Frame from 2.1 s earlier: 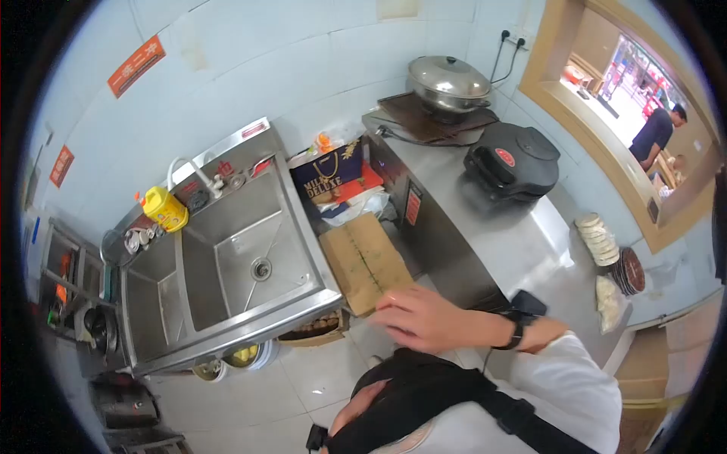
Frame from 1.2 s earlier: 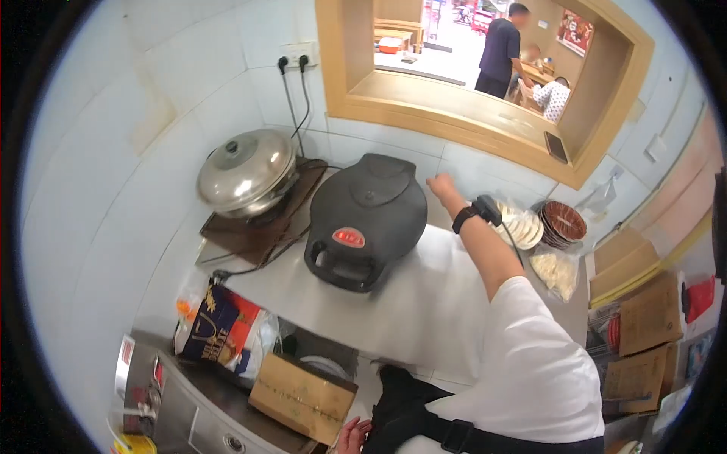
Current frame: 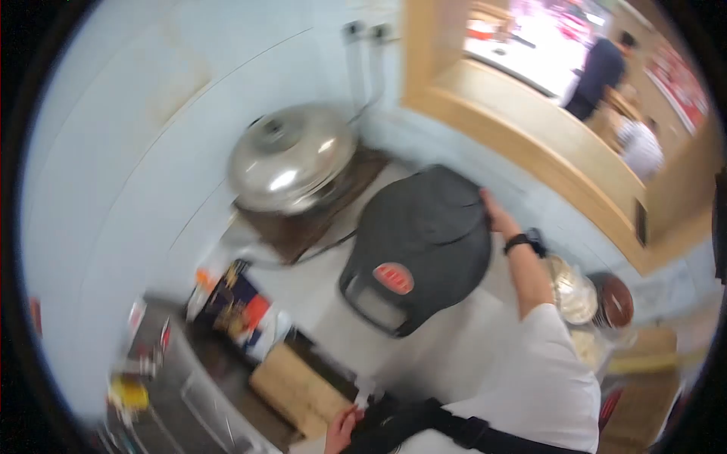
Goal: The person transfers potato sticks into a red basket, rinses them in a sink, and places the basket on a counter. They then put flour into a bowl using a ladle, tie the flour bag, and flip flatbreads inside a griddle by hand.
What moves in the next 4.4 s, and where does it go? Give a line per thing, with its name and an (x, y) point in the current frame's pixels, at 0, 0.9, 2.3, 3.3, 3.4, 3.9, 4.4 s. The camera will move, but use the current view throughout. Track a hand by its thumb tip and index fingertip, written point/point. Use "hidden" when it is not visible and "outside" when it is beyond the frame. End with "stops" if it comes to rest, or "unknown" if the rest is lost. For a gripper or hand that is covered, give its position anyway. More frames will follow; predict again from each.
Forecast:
left hand: (353, 416)/(357, 409) outside unknown
right hand: (484, 189)/(472, 195) outside unknown

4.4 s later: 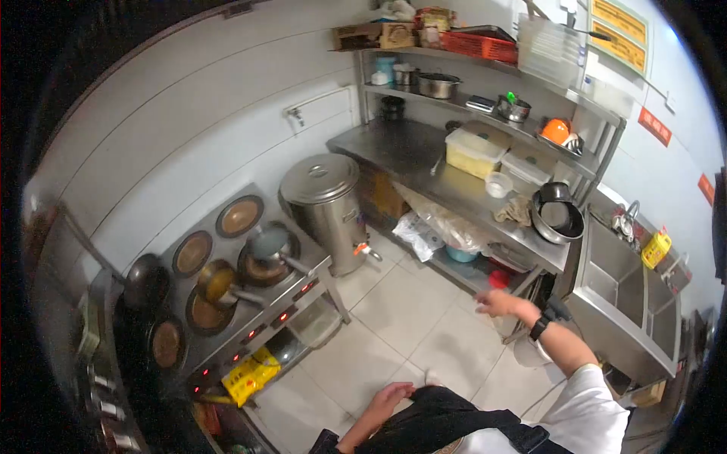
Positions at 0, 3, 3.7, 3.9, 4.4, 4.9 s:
translucent plastic flour bag: (417, 236) (351, 146) (553, 385) (593, 390) (602, 400) (624, 380)
left hand: (404, 389)/(411, 386) (354, 173)/(334, 167) (551, 375)/(554, 394) (588, 382)/(594, 392) (601, 396)/(606, 399) (627, 375)/(628, 380)
right hand: (478, 311)/(476, 299) (364, 108)/(345, 111) (550, 373)/(551, 390) (583, 383)/(588, 395) (602, 396)/(604, 405) (616, 384)/(621, 387)

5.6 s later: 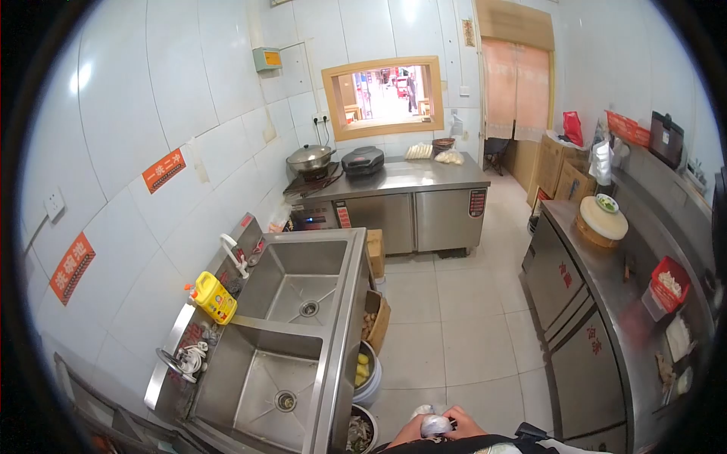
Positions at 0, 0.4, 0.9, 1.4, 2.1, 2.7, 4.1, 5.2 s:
translucent plastic flour bag: (435, 424) (433, 428) (442, 421) (490, 395) (613, 305) (645, 260) (647, 273) (644, 273)
left hand: (439, 438)/(436, 419) (439, 438)/(431, 420) (437, 434)/(436, 416) (484, 406)/(492, 392) (598, 332)/(598, 320) (632, 253)/(634, 249) (639, 247)/(644, 243) (641, 271)/(643, 273)
right hand: (440, 434)/(442, 421) (440, 438)/(441, 424) (443, 422)/(446, 412) (500, 391)/(503, 377) (628, 303)/(636, 287) (653, 278)/(655, 279) (651, 307)/(654, 304) (648, 278)/(647, 282)

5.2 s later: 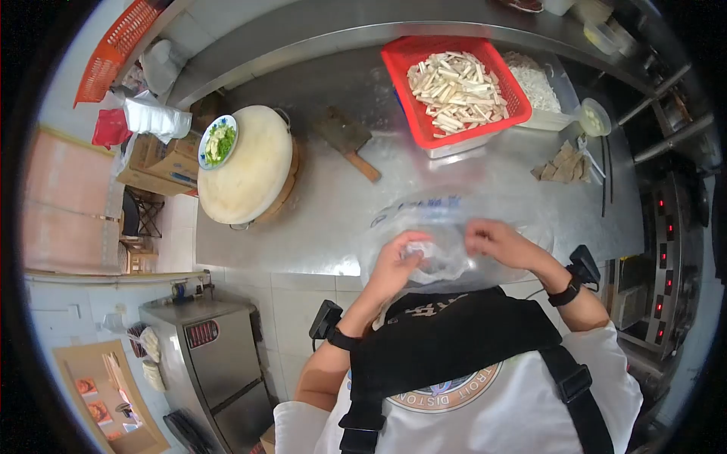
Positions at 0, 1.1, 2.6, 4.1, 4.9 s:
translucent plastic flour bag: (437, 241) (444, 231) (433, 227) (444, 220) (437, 218)
left hand: (428, 254)/(433, 236) (395, 221)/(394, 212) (431, 221)/(438, 220) (421, 225)/(426, 195) (504, 234)/(497, 225)
right hand: (466, 259)/(464, 246) (501, 227)/(507, 201) (485, 196)/(473, 201) (535, 245)/(532, 239) (599, 17)/(596, 10)

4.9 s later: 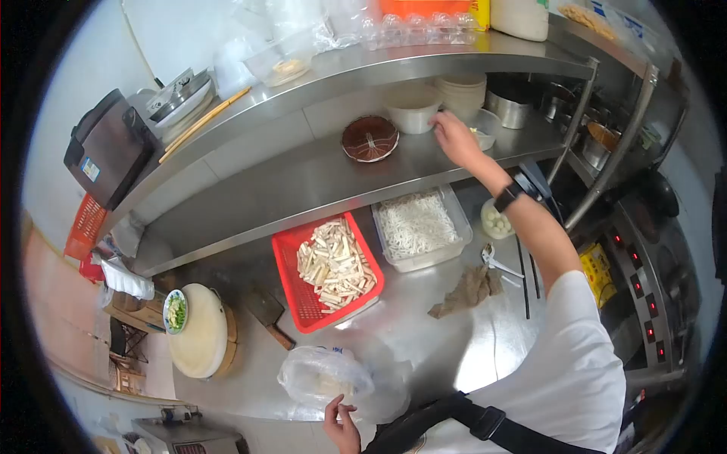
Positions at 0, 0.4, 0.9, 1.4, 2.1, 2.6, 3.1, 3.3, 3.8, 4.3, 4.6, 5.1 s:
clear plastic bowl: (412, 102) (409, 102) (407, 102) (406, 106) (392, 246) (383, 320) (428, 257) (444, 121) (416, 119) hidden hidden hidden
left hand: (348, 406)/(346, 397) (347, 400)/(341, 391) (354, 387)/(355, 380) (347, 387)/(350, 381) (302, 405)/(299, 398) (332, 440)/(327, 435) outside outside outside outside outside outside
right hand: (440, 130)/(435, 122) (426, 106)/(425, 102) (413, 108)/(415, 105) (411, 101)/(413, 95) (455, 253)/(446, 252) (432, 335)/(424, 335) (464, 247)/(462, 243) (456, 131)/(454, 128) (416, 114)/(412, 109) outside unknown

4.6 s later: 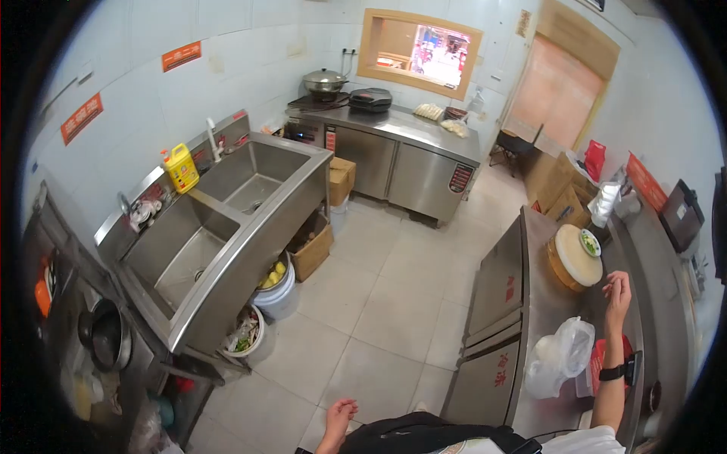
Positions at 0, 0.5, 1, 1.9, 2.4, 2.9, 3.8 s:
stainless steel mixing bowl: (696, 276) (696, 276) (696, 276) (697, 262) (698, 254) (600, 255) (596, 263)
white patterned bowl with ladles: (700, 269) (700, 269) (700, 269) (702, 254) (704, 245) (616, 247) (624, 253)
left hand: (351, 405)/(355, 400) (489, 304)/(486, 305) (544, 256)/(541, 262) unknown
right hand: (618, 277)/(611, 281) (677, 268)/(673, 270) (703, 274)/(701, 275) unknown

